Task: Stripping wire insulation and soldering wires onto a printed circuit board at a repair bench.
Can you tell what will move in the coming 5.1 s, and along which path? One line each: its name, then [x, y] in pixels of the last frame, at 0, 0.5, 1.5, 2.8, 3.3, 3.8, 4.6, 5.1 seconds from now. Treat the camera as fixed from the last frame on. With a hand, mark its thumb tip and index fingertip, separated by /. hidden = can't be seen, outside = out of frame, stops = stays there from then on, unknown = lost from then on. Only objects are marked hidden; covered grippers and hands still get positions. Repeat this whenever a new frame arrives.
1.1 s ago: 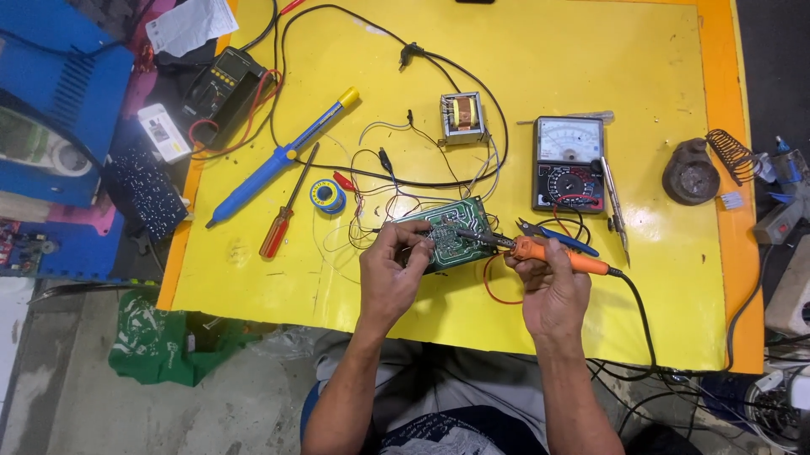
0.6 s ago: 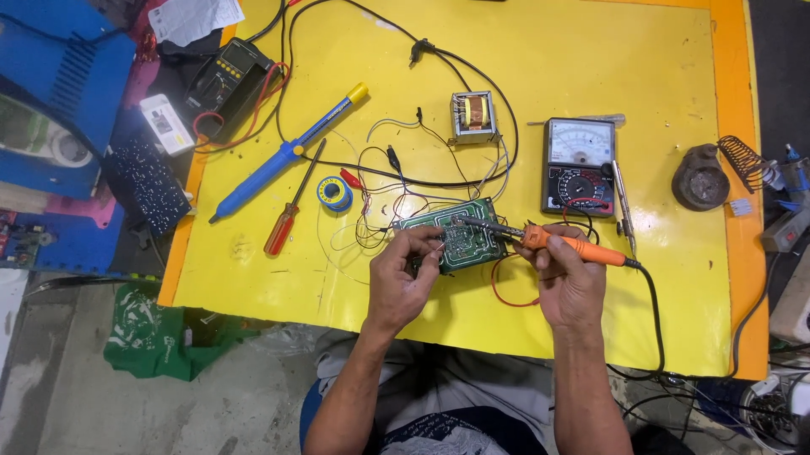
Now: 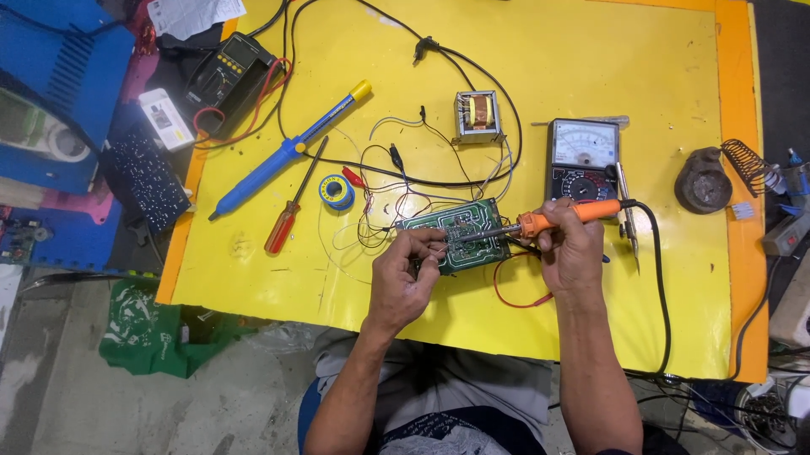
orange soldering iron: [552, 219] [547, 219] [546, 220] [546, 221] [568, 223] [523, 252] [537, 310] [537, 307]
green printed circuit board: [457, 238] [458, 237] [457, 237] [457, 238] [457, 240] [455, 240] [464, 257] [464, 258]
left hand: [436, 256]/[434, 258] [434, 258]/[432, 259] [435, 258]/[433, 257] [434, 262]/[433, 261] [434, 258]/[434, 256] [412, 225]/[416, 223] [441, 248]/[438, 246] [442, 247]/[441, 244]
right hand: [550, 208]/[551, 212] [544, 210]/[544, 213] [543, 211]/[545, 213] [542, 211]/[544, 213] [573, 211]/[566, 211] [498, 257]/[505, 241] [530, 306]/[537, 293] [534, 301]/[535, 293]

